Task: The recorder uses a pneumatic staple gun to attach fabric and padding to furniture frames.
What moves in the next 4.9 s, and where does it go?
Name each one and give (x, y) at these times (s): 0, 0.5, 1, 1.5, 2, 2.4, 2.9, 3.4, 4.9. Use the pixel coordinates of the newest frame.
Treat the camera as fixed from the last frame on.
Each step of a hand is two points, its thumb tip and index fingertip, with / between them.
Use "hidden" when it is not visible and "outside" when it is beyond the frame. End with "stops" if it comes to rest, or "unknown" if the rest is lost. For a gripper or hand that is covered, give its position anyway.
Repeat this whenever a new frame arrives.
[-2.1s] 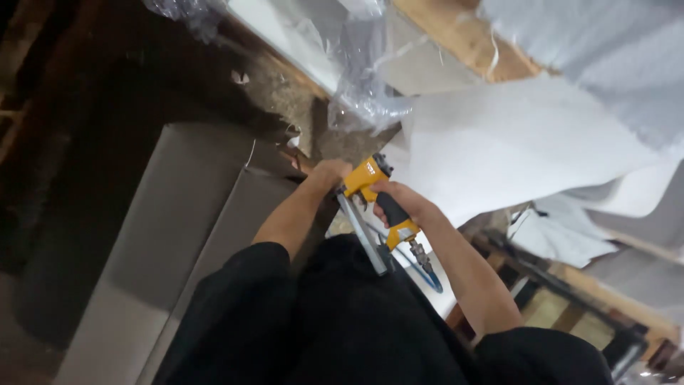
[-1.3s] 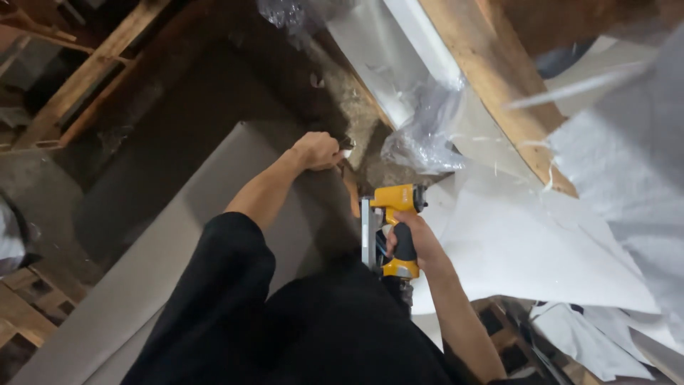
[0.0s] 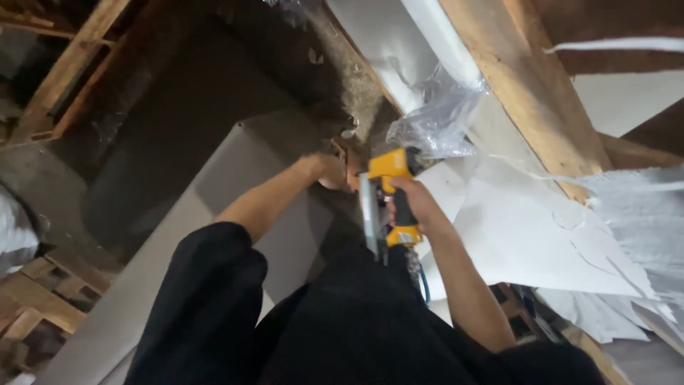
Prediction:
yellow pneumatic staple gun: (391, 196) (389, 222) (379, 207) (377, 188) (449, 219) (482, 223) (443, 252) (371, 248) (343, 265)
left hand: (350, 190)/(344, 180) (349, 190)/(348, 188) (350, 172)/(349, 165) (238, 220)/(235, 220) (355, 223)/(344, 204) (417, 206)/(403, 205) (368, 212)/(368, 205) (343, 229)/(339, 220) (240, 231)/(235, 217)
right hand: (390, 181)/(384, 194) (392, 203)/(387, 221) (380, 187)/(377, 209) (378, 171)/(372, 186) (443, 215)/(440, 218) (485, 234)/(481, 240) (441, 253)/(442, 257) (370, 247)/(369, 246) (342, 253)/(337, 241)

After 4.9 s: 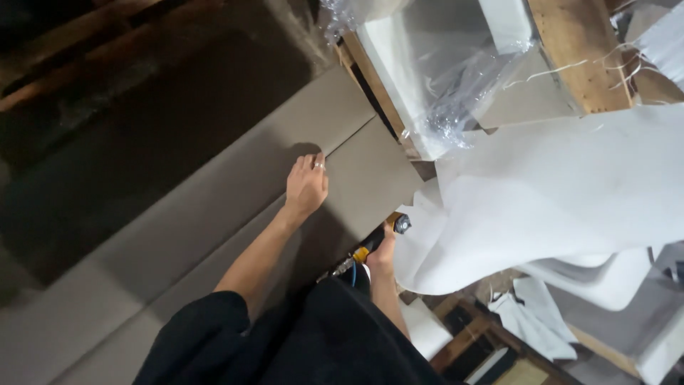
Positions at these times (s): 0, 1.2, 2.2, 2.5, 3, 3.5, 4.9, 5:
yellow pneumatic staple gun: (383, 235) (362, 236) (359, 253) (368, 257) (322, 270) (338, 271) (318, 297) (316, 297)
left hand: (323, 171)/(322, 157) (365, 225)/(386, 204) (358, 227)/(383, 200) (363, 236)/(376, 198) (222, 251)/(213, 248) (283, 225)/(275, 206) (310, 267)/(330, 243) (311, 266)/(332, 243)
right hand: (384, 222)/(377, 214) (365, 228)/(361, 224) (368, 246)/(356, 246) (374, 257)/(361, 250) (320, 264)/(316, 253) (337, 258)/(328, 254) (328, 287)/(320, 299) (325, 284)/(318, 295)

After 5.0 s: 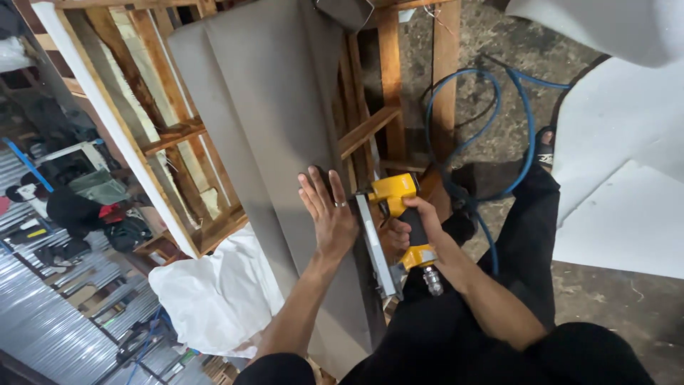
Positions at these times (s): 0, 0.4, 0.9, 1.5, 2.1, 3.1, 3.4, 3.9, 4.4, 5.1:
yellow pneumatic staple gun: (398, 221) (414, 204) (390, 237) (438, 190) (403, 249) (407, 280) (413, 301) (406, 316) (434, 281) (404, 316)
left hand: (349, 202)/(330, 172) (361, 204)/(332, 172) (285, 248)/(284, 246) (344, 258)/(329, 235) (356, 257)/(348, 228) (372, 269)/(335, 239) (312, 290)/(304, 279) (305, 325)/(302, 321) (339, 318)/(321, 297) (365, 310)/(349, 294)
right hand: (406, 198)/(399, 218) (415, 204)/(394, 201) (376, 227)/(372, 219) (421, 194)/(416, 188) (401, 240)/(397, 235) (413, 280)/(395, 268) (405, 306)/(402, 291) (396, 306)/(391, 298) (412, 280)/(416, 277) (394, 315)/(398, 307)

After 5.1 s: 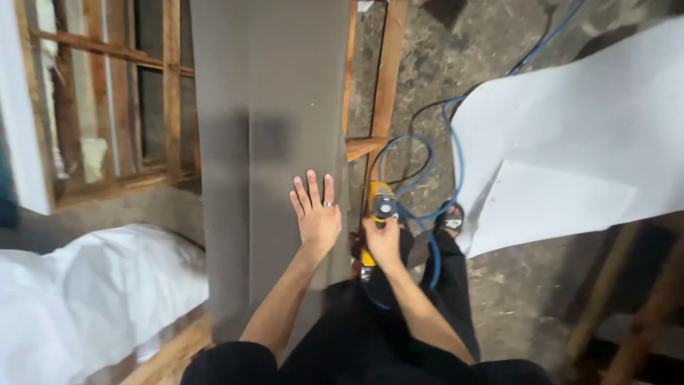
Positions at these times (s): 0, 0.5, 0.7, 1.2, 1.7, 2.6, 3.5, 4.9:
yellow pneumatic staple gun: (377, 219) (372, 228) (371, 220) (372, 239) (376, 246) (387, 227) (376, 282) (343, 307)
left hand: (337, 208)/(328, 177) (333, 211)/(317, 180) (333, 213)/(317, 181) (334, 216)/(316, 182) (347, 224)/(323, 177) (265, 276)/(247, 267) (326, 271)/(322, 243) (265, 299)/(261, 289)
right hand: (368, 217)/(370, 212) (376, 224)/(369, 232) (380, 215)/(370, 220) (380, 224)/(359, 233) (375, 245)/(362, 240) (371, 233)/(376, 231) (370, 276)/(373, 269) (335, 306)/(332, 300)

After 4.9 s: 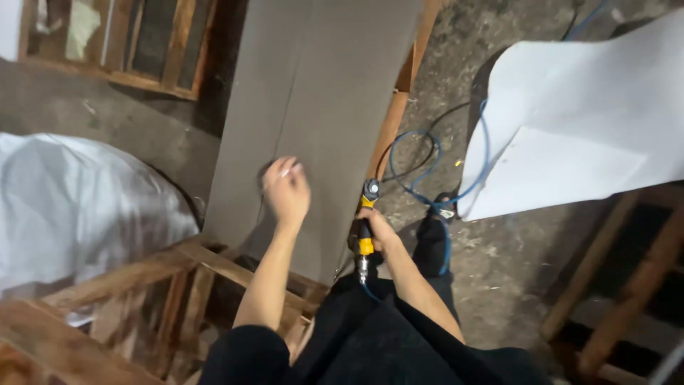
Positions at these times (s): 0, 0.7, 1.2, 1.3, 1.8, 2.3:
yellow pneumatic staple gun: (367, 217) (397, 197) (385, 198) (379, 196) (390, 253) (379, 256)
left hand: (301, 170)/(296, 160) (336, 209)/(322, 183) (357, 221)/(362, 190) (353, 221)/(360, 188) (339, 227)/(346, 188) (345, 241)/(345, 190)
right hand: (359, 214)/(355, 210) (380, 194)/(370, 195) (367, 197)/(366, 201) (363, 195)/(362, 200) (401, 242)/(389, 250) (383, 241)/(371, 250)

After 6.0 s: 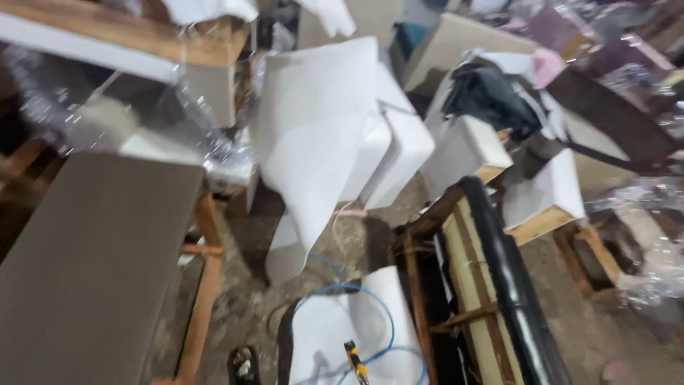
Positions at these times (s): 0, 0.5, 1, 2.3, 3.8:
gray upholstered sofa frame: (102, 278) (102, 278) (102, 278) outside outside

